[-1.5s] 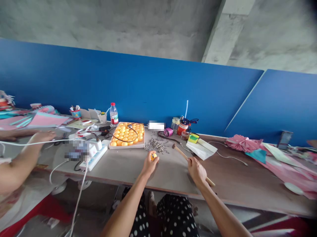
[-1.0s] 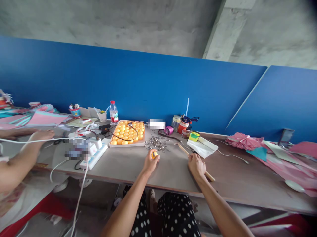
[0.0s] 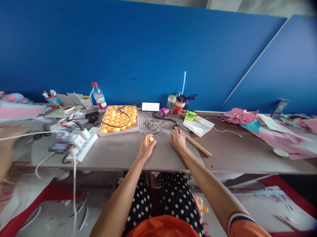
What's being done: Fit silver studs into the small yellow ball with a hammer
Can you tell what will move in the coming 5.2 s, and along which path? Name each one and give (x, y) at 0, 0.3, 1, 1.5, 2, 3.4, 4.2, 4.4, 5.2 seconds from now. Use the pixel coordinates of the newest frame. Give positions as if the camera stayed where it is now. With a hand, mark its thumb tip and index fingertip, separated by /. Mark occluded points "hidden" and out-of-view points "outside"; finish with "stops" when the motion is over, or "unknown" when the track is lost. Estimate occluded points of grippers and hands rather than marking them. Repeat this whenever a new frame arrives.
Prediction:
small yellow ball: (151, 140) (152, 141) (154, 142) (154, 142) (151, 140) (148, 129) (149, 125) (147, 124) (148, 122)
left hand: (155, 141)/(152, 136) (156, 142)/(154, 137) (158, 144)/(157, 139) (158, 143)/(157, 139) (154, 142)/(153, 137) (150, 130)/(150, 126) (150, 125)/(149, 121) (148, 124)/(147, 121) (150, 121)/(149, 119)
right hand: (171, 134)/(173, 130) (168, 128)/(171, 124) (165, 124)/(166, 124) (164, 124)/(165, 122) (165, 124)/(164, 124) stops

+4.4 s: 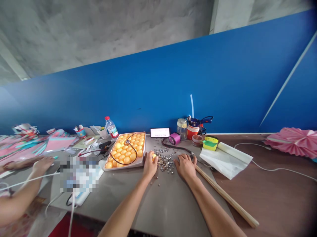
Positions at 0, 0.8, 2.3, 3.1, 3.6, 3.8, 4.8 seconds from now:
small yellow ball: (154, 157) (155, 154) (153, 147) (152, 149) (153, 149) stops
left hand: (156, 157)/(154, 152) (158, 153)/(157, 150) (156, 146)/(157, 145) (156, 147)/(155, 145) (156, 149)/(155, 145) stops
right hand: (176, 159)/(177, 158) (176, 159)/(177, 159) (165, 166)/(166, 155) (164, 166)/(162, 164) (163, 152)/(161, 153) (166, 151)/(164, 152) (162, 149)/(160, 149)

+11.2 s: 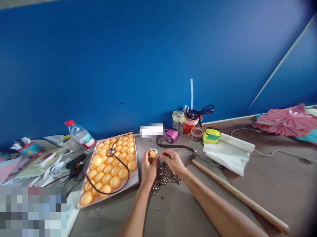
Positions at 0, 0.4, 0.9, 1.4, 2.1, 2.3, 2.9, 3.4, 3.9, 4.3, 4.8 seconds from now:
right hand: (161, 155)/(160, 157) (161, 157)/(161, 158) (162, 157)/(160, 159) (162, 158)/(161, 161) (163, 159)/(162, 157) (164, 160)/(163, 162) (162, 155)/(158, 151) (160, 158)/(155, 151) stops

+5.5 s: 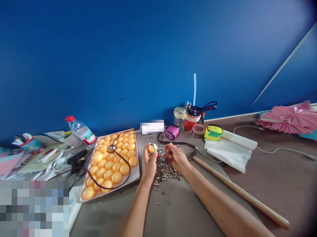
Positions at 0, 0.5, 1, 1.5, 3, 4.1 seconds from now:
right hand: (170, 142)/(167, 147) (166, 151)/(168, 148) (165, 146)/(165, 150) (165, 147)/(164, 149) (165, 153)/(162, 153) (165, 152)/(163, 153)

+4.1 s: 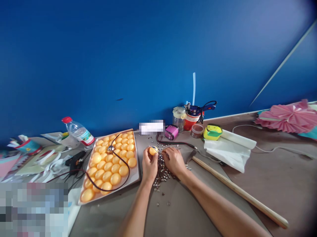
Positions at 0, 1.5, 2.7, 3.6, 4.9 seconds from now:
right hand: (164, 153)/(162, 154) (158, 163)/(159, 160) (171, 142)/(170, 143) (161, 152)/(162, 153) (161, 152)/(162, 153)

